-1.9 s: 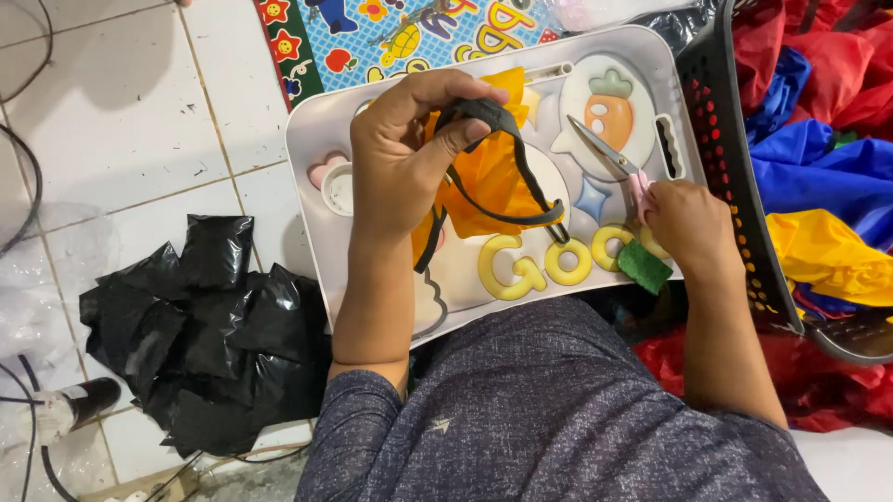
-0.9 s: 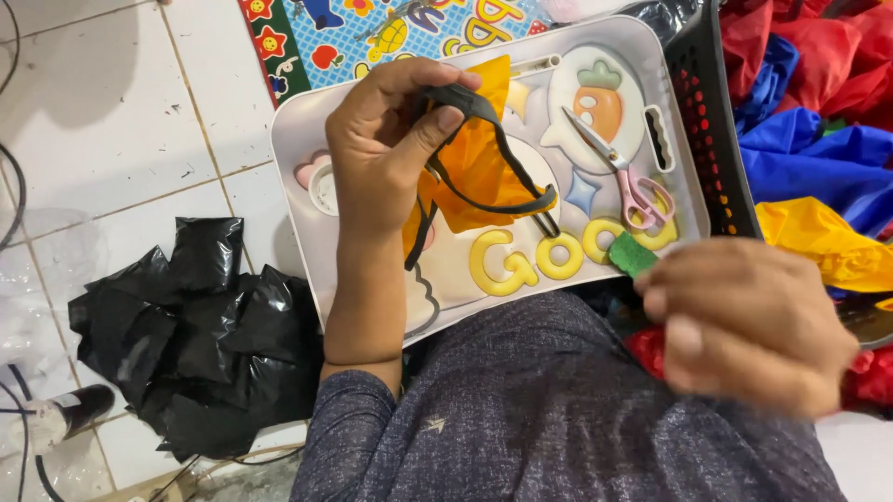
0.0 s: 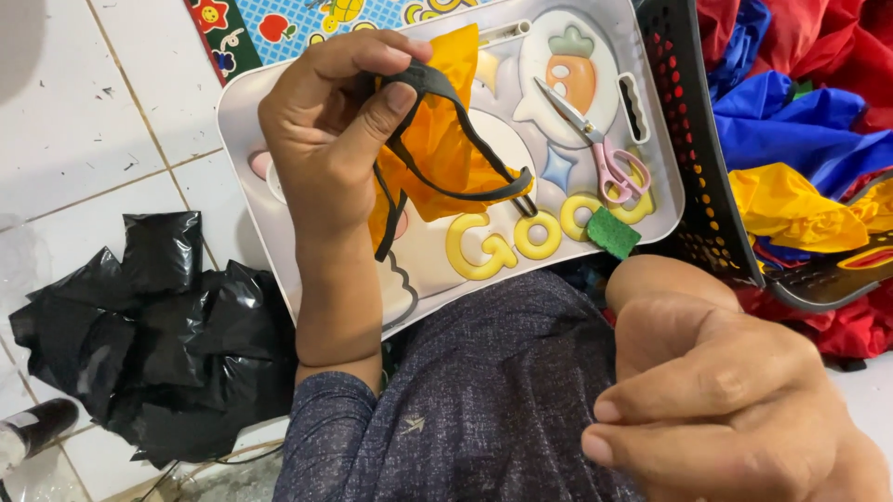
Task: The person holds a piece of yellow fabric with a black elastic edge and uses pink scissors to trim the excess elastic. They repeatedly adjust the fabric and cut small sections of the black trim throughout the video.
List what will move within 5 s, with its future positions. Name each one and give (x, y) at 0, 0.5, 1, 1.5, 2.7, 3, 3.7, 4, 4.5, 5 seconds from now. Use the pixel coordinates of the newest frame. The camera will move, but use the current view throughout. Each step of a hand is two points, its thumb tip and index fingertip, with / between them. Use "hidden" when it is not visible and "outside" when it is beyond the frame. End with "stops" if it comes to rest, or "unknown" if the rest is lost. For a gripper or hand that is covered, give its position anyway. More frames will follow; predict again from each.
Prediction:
yellow fabric cover with black elastic edge: (440, 139) (433, 135) (448, 139) (467, 94) (453, 71) (457, 70) (438, 153) (433, 159) (428, 164) (449, 177)
pink-handled scissors: (594, 139) (594, 139) (594, 139) (594, 139) (594, 139) (594, 139) (594, 139) (603, 139) (584, 138) (606, 157)
left hand: (418, 92)/(396, 62) (408, 87)/(385, 56) (431, 112)/(405, 79) (467, 110)/(456, 80) (450, 126)/(453, 144) (478, 118)/(429, 121) (417, 104)/(344, 64) (416, 105)/(371, 55) (421, 116)/(371, 75) (434, 116)/(379, 79)
right hand: (699, 465)/outside (643, 423)/(677, 493) (478, 120)/(506, 99) (519, 105)/(549, 101) (599, 78)/(607, 71) (597, 71)/(609, 69) (624, 133)/(647, 121) (613, 176)/(622, 163) (614, 180)/(620, 162) (608, 206)/(598, 175)

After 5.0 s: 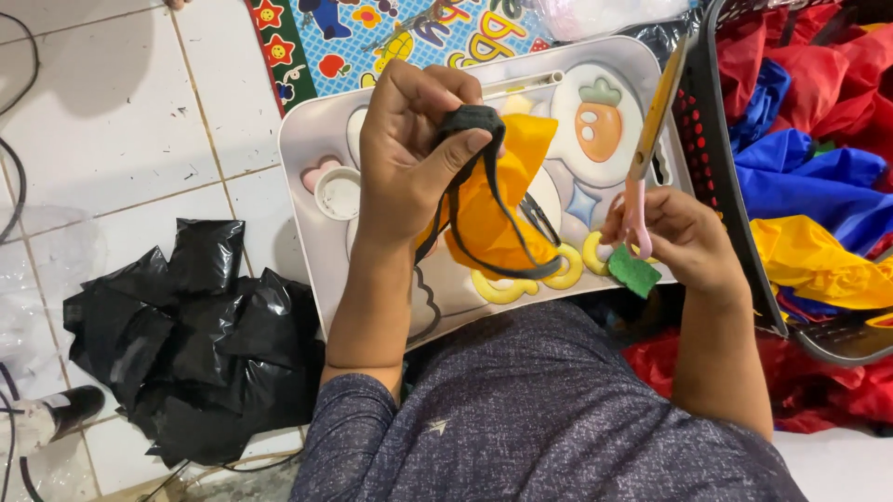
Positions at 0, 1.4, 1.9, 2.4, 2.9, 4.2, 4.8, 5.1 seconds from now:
yellow fabric cover with black elastic edge: (494, 195) (470, 128) (472, 129) (484, 160) (487, 222) (479, 162) (487, 151) (492, 146)
pink-handled scissors: (640, 163) (562, 179) (563, 182) (589, 166) (569, 183) (652, 144) (620, 174) (612, 191)
left hand: (486, 142)/(444, 109) (492, 130)/(464, 143) (499, 130)/(467, 145) (490, 125)/(456, 126) (484, 144)/(448, 119) (467, 132)/(451, 102) (475, 123)/(468, 115) (505, 148)/(500, 127)
right hand: (633, 243)/(624, 213) (576, 244)/(590, 222) (571, 241)/(590, 230) (566, 241)/(603, 210) (577, 234)/(607, 211) (676, 193)/(683, 187) (646, 182)/(650, 171) (524, 189)/(543, 149)

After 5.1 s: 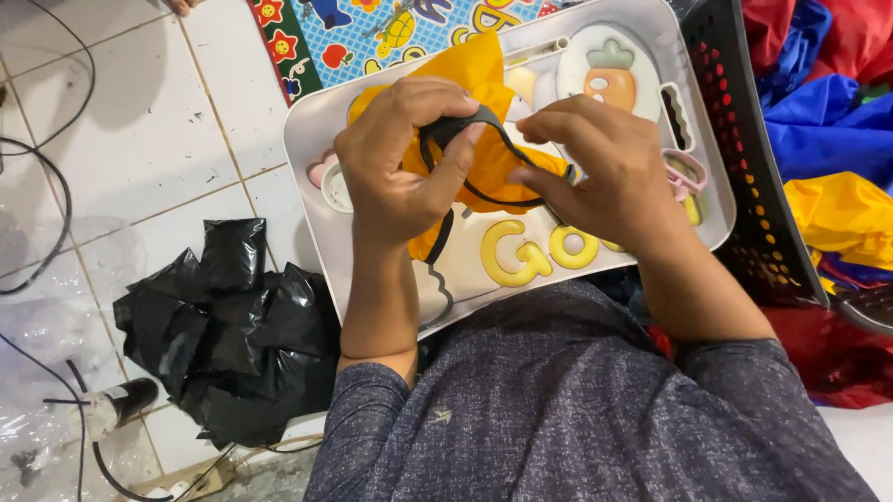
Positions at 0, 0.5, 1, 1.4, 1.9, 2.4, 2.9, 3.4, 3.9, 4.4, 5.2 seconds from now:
yellow fabric cover with black elastic edge: (463, 132) (476, 90) (489, 88) (483, 99) (448, 96) (495, 157) (463, 172) (430, 201) (382, 208) (378, 221) (417, 229)
left hand: (478, 133)/(468, 112) (444, 125)/(441, 119) (451, 111)/(443, 121) (407, 109)/(395, 120) (496, 144)/(489, 138) (326, 201)/(331, 213) (393, 201)/(376, 180) (328, 225)/(336, 218) (227, 261)/(250, 262) (221, 269)/(243, 276) (408, 209)/(398, 200)
right hand: (513, 171)/(527, 129) (626, 69)/(628, 51) (640, 55)/(633, 34) (644, 69)/(638, 28) (521, 126)/(512, 91) (593, 100)/(608, 98) (513, 147)/(526, 140) (482, 168)/(491, 156) (474, 160)/(496, 158) (459, 191)/(465, 179) (443, 194)/(459, 182)

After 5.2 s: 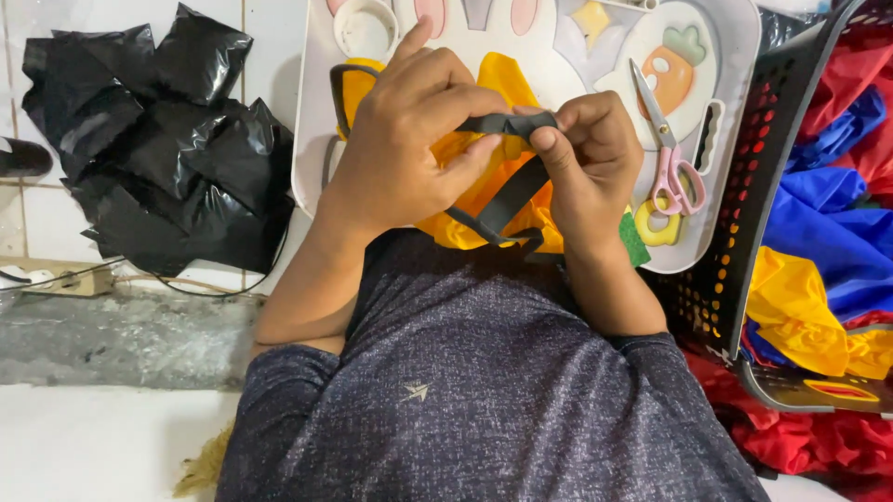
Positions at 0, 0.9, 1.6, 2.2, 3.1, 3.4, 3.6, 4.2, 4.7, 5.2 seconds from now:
yellow fabric cover with black elastic edge: (488, 160) (487, 116) (495, 149) (491, 163) (475, 135) (505, 104) (583, 128) (672, 122) (678, 140) (678, 127)
pink-handled scissors: (666, 142) (666, 142) (666, 142) (666, 142) (666, 142) (666, 142) (695, 164) (697, 182) (750, 186) (680, 170)
left hand: (494, 131)/(493, 116) (475, 121)/(486, 117) (467, 125)/(476, 110) (447, 125)/(471, 97) (347, 123)/(365, 90) (417, 83)/(425, 52) (537, 47)/(511, 27) (685, 58)/(644, 41) (679, 80)/(623, 40) (684, 94)/(696, 19)
right hand: (538, 132)/(563, 128) (516, 119)/(540, 122) (510, 124)/(535, 107) (527, 118)/(547, 103) (711, 88)/(740, 68) (743, 192)/(766, 186) (703, 224)/(718, 215) (705, 241)/(720, 218) (697, 262)/(720, 233) (633, 262)/(670, 236)

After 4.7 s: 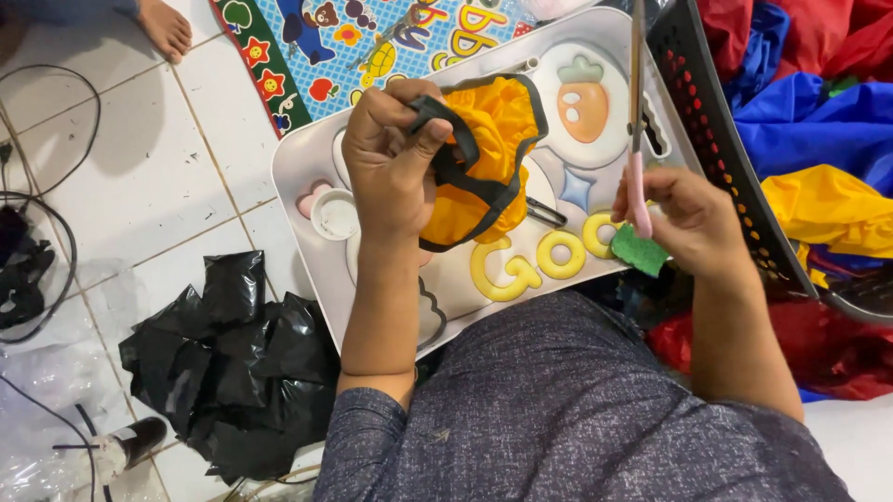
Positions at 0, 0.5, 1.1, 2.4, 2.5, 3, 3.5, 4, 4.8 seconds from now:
yellow fabric cover with black elastic edge: (479, 160) (473, 154) (470, 150) (496, 145) (496, 146) (485, 148) (478, 151) (473, 156) (460, 164)
pink-handled scissors: (636, 139) (559, 163) (538, 172) (544, 164) (543, 160) (544, 153) (547, 150) (553, 154) (581, 148)
left hand: (447, 133)/(401, 134) (461, 136)/(428, 101) (460, 136)/(430, 105) (459, 130)/(431, 115) (460, 130)/(431, 119) (458, 131)/(430, 123) (459, 126)/(434, 119) (466, 127)/(450, 111) (468, 128)/(453, 105)
right hand: (632, 217)/(631, 186) (555, 247)/(562, 214) (534, 252)/(570, 208) (534, 232)/(576, 197) (532, 228)/(576, 195) (542, 218)/(576, 193) (546, 219)/(579, 190) (545, 217)/(585, 199) (546, 228)/(593, 194)

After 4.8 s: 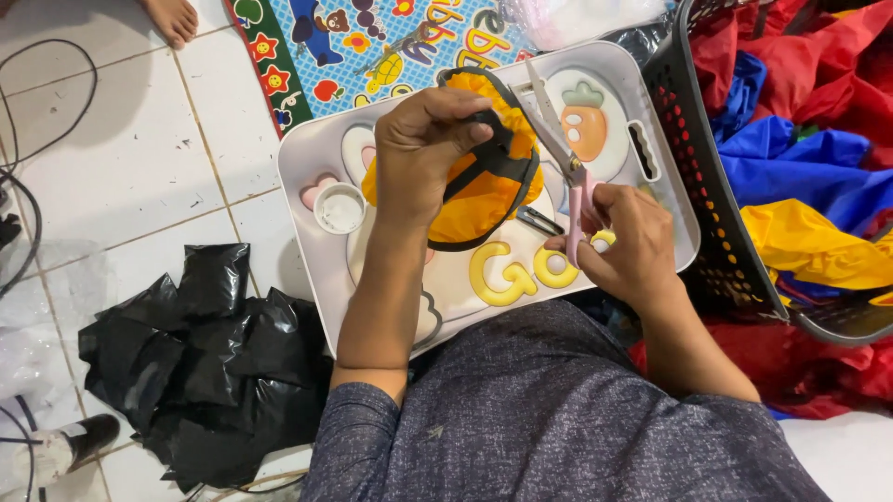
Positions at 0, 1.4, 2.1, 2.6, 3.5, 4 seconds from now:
yellow fabric cover with black elastic edge: (477, 163) (462, 161) (440, 170) (430, 170) (441, 186) (465, 170)
pink-handled scissors: (573, 167) (577, 164) (564, 169) (562, 172) (718, 138) (548, 178)
left hand: (486, 130)/(477, 105) (489, 131)/(481, 108) (481, 134)/(481, 114) (480, 139)/(479, 116) (479, 127)/(468, 109) (451, 106)/(423, 100)
right hand: (545, 235)/(592, 205) (543, 238)/(592, 205) (554, 233)/(592, 200) (589, 232)/(593, 198) (655, 210)/(698, 175) (516, 258)/(559, 215)

